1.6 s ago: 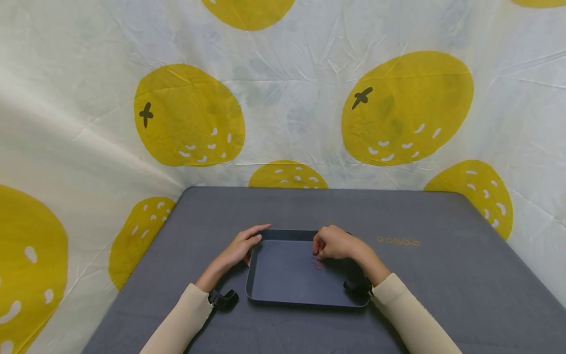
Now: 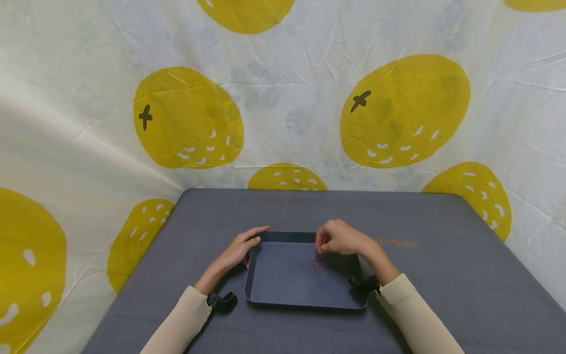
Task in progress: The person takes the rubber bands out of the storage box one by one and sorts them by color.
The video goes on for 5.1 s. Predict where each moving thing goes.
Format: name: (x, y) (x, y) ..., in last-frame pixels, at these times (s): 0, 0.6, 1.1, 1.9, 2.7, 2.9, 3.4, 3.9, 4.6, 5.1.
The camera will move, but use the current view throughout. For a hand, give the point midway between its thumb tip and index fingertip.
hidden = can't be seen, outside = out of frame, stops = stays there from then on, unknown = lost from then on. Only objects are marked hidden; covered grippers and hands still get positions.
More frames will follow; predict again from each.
red rubber band: (318, 253) (320, 253) (324, 252) (348, 245) (381, 247) (383, 248) stops
right hand: (325, 253) (327, 253) (330, 251) (354, 245) (387, 248) (391, 249) (389, 252) (391, 251) (392, 249) (387, 244)

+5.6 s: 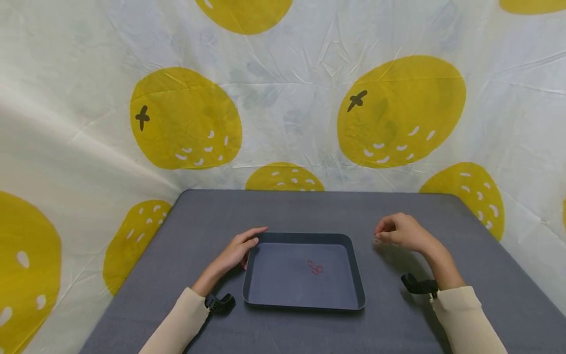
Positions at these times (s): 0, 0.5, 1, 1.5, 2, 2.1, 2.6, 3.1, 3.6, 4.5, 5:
right hand: (382, 239) (372, 234) (349, 230) (328, 229) (316, 235) (314, 239) (313, 257) stops

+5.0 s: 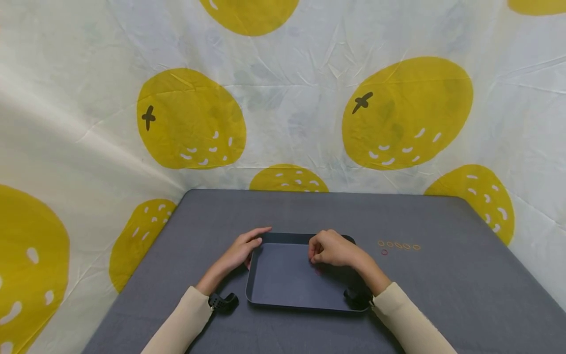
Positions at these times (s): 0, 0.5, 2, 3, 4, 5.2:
red rubber band: (313, 263) (314, 260) (318, 254) (325, 249) (360, 247) (395, 250)
right hand: (318, 262) (319, 260) (323, 254) (330, 249) (367, 248) (403, 251)

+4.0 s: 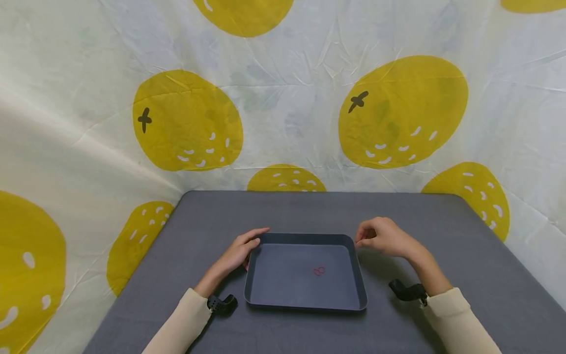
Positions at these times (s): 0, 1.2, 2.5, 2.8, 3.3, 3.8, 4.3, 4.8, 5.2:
red rubber band: (357, 246) (393, 248) stops
right hand: (364, 247) (401, 249) (400, 250) (400, 249) (398, 246) (394, 242) (389, 238) (385, 235) (378, 237)

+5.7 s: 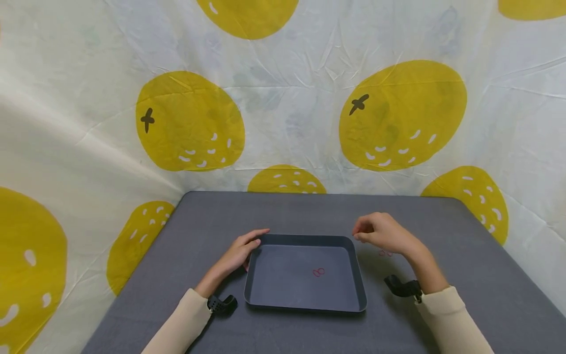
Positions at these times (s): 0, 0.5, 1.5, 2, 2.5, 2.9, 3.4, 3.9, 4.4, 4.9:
red rubber band: (321, 271) (321, 271) (321, 271) (321, 271) (322, 269) (322, 269) (320, 266) (320, 260) (322, 251) (325, 247)
right hand: (361, 239) (342, 239) (321, 257) (327, 266) (330, 269) (331, 269) (328, 265) (327, 261) (328, 253) (330, 249)

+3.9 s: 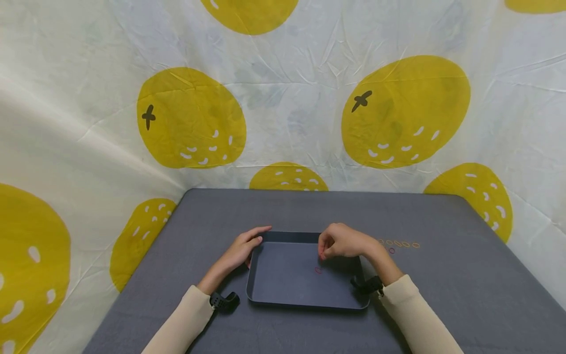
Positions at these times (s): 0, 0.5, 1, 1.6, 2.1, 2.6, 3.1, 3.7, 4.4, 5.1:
red rubber band: (322, 258) (324, 249) (327, 245) (346, 245) (375, 244) (400, 247) (405, 251) (404, 250) stops
right hand: (329, 259) (330, 251) (332, 247) (352, 248) (381, 247) (405, 249) (413, 254) stops

